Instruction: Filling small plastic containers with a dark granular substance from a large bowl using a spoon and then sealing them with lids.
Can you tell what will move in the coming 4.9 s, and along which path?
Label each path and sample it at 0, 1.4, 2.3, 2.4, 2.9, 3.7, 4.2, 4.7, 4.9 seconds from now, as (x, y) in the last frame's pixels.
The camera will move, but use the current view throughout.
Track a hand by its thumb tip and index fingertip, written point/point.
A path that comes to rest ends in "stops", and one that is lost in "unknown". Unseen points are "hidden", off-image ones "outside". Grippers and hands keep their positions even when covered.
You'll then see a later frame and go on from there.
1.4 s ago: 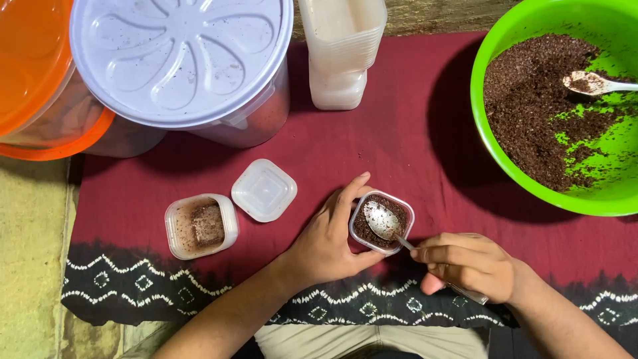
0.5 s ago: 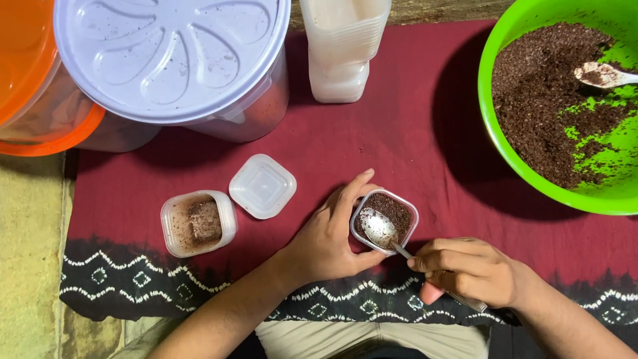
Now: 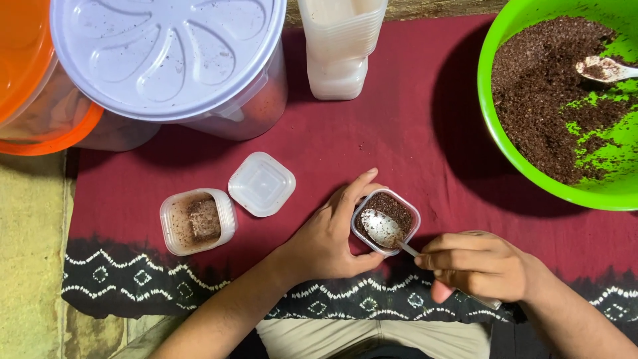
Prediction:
metal spoon: (409, 249) (425, 224) (584, 175) (571, 177) (575, 180) (575, 173) stops
small square container of dark granules: (385, 220) (386, 224) (391, 237) (391, 237) (391, 237) (396, 235) (391, 230) stops
clear square lid: (261, 183) (261, 183) (261, 183) (261, 183) (269, 190) (408, 245) (400, 235) (396, 227) (398, 228)
left hand: (389, 253)/(374, 173) (377, 254)/(377, 176) (330, 210)/(311, 170) (308, 203)/(284, 156) (288, 201)/(274, 161) (406, 278)/(383, 239) (393, 261)/(394, 218) (395, 255)/(389, 211) (392, 261)/(375, 196)
right hand: (431, 293)/(459, 277) (462, 229)/(459, 232) (614, 188)/(623, 181) (596, 195)/(611, 184) (602, 224)/(622, 204) (428, 296)/(416, 240) (421, 264)/(399, 237) (414, 256)/(393, 230) (413, 263)/(404, 211)

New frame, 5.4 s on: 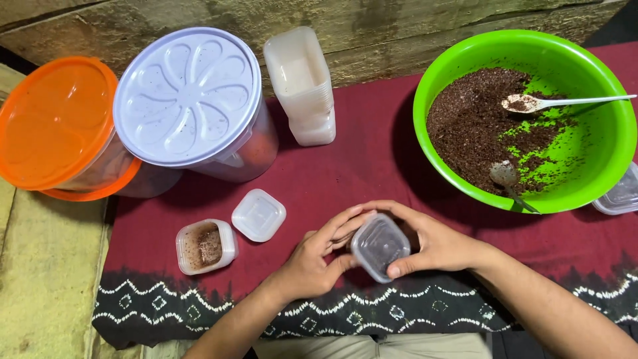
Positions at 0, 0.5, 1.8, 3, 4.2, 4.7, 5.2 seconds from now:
small square container of dark granules: (382, 248) (397, 210) (360, 165) (357, 164) (359, 172) (362, 152) (350, 165)
clear square lid: (382, 246) (399, 207) (348, 156) (352, 160) (355, 165) (368, 142) (360, 156)
left hand: (362, 259)/(361, 206) (399, 235)/(376, 175) (319, 154)/(344, 138) (337, 162)/(341, 144) (335, 154)/(349, 155) (353, 157)/(345, 136) (335, 154)/(341, 149)
right hand: (389, 275)/(368, 206) (393, 222)/(391, 184) (359, 173)/(353, 137) (353, 162)/(360, 128) (366, 154)/(352, 154) (379, 136)/(374, 128) (370, 141)/(364, 135)

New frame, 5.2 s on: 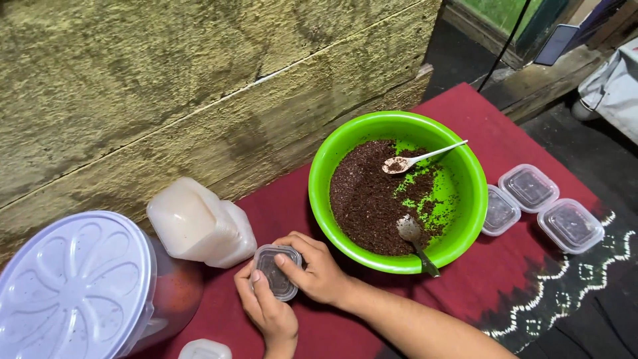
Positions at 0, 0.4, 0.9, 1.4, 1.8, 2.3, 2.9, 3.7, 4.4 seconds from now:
small square container of dark granules: (276, 273) (275, 278) (281, 267) (277, 279) (270, 294) outside outside outside (551, 303)
clear square lid: (276, 271) (275, 276) (281, 265) (277, 278) (270, 292) outside outside outside (551, 302)
left hand: (254, 274)/(261, 263) (255, 276)/(261, 266) (279, 281)/(256, 255) (255, 289)/(248, 250) (227, 306)/(247, 259) outside/(274, 318) outside outside (542, 353)/(524, 301)
right hand: (278, 257)/(274, 249) (278, 256)/(271, 241) (288, 256)/(281, 234) (286, 261)/(274, 254) (270, 295)/(263, 253) outside/(302, 329) outside outside/(371, 357) (521, 332)/(580, 289)

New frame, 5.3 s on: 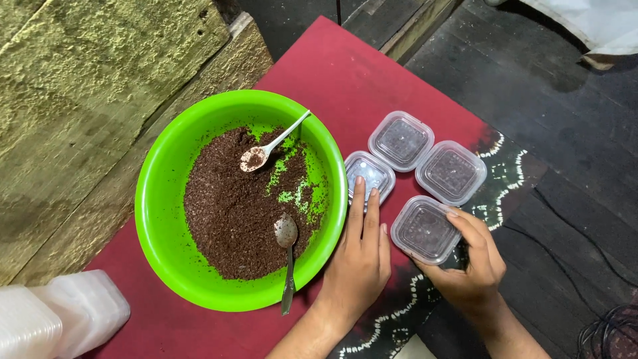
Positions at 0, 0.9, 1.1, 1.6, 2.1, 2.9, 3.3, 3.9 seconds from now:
small square container of dark granules: (426, 230) (425, 228) (424, 228) (424, 227) (416, 223) stops
clear square lid: (426, 229) (425, 227) (424, 227) (424, 226) (416, 222) stops
small lidded square container: (369, 178) (380, 187) (379, 187) (375, 186) stops
left hand: (383, 226)/(375, 191) (388, 235)/(388, 202) (392, 236)/(389, 206) (371, 235)/(379, 203) (402, 252)/(409, 212) (415, 255)/(406, 213) stops
right hand: (409, 245)/(451, 216) (415, 246)/(453, 220) (417, 249)/(443, 231) (413, 246)/(444, 239) (417, 255)/(440, 243) (456, 183)/(457, 161) (446, 190)/(458, 164) (441, 193)/(446, 164)

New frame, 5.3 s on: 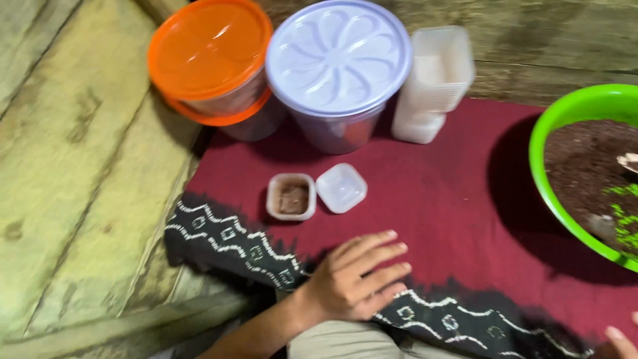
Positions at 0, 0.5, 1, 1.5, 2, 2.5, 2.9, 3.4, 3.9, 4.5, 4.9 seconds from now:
short stack of stained plastic containers: (291, 196) (287, 203) (287, 198) (399, 229) (427, 187) (432, 189) stops
left hand: (405, 286)/(406, 267) (302, 229)/(284, 180) (310, 223)/(282, 167) (386, 240)/(392, 180) (408, 177)/(441, 156) (416, 184)/(444, 161) (418, 184)/(443, 160) (420, 188)/(441, 161) (420, 188)/(443, 161) (422, 191)/(443, 164) (423, 192)/(442, 163)

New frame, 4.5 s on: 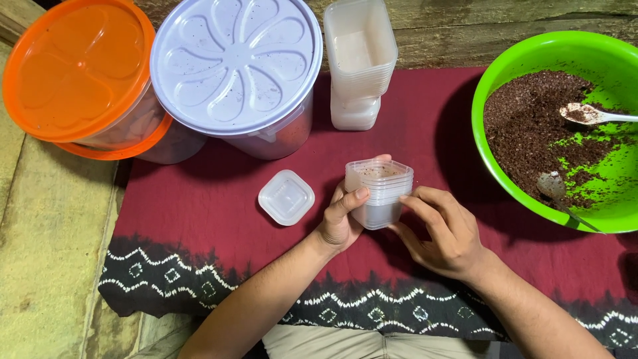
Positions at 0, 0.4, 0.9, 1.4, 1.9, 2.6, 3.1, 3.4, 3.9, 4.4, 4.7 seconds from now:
short stack of stained plastic containers: (379, 193) (379, 194) (379, 194) (380, 195) (380, 196) (381, 197) (380, 198) (370, 200) (292, 251) (218, 230) (219, 231)
left hand: (367, 192)/(387, 153) (368, 193)/(385, 152) (370, 194)/(386, 153) (372, 197)/(386, 153) (373, 197)/(386, 154) (377, 202)/(386, 154) (376, 206)/(382, 153) (382, 222)/(363, 158) (309, 285)/(273, 213) (241, 247)/(203, 199) (230, 248)/(204, 204)
right hand: (391, 215)/(401, 194) (391, 213)/(401, 193) (393, 214)/(401, 194) (392, 215)/(403, 190) (394, 217)/(404, 190) (395, 218)/(406, 187) (396, 220)/(406, 189) (396, 223)/(407, 194) (384, 243)/(384, 224) (391, 234)/(387, 212) (394, 232)/(391, 209)

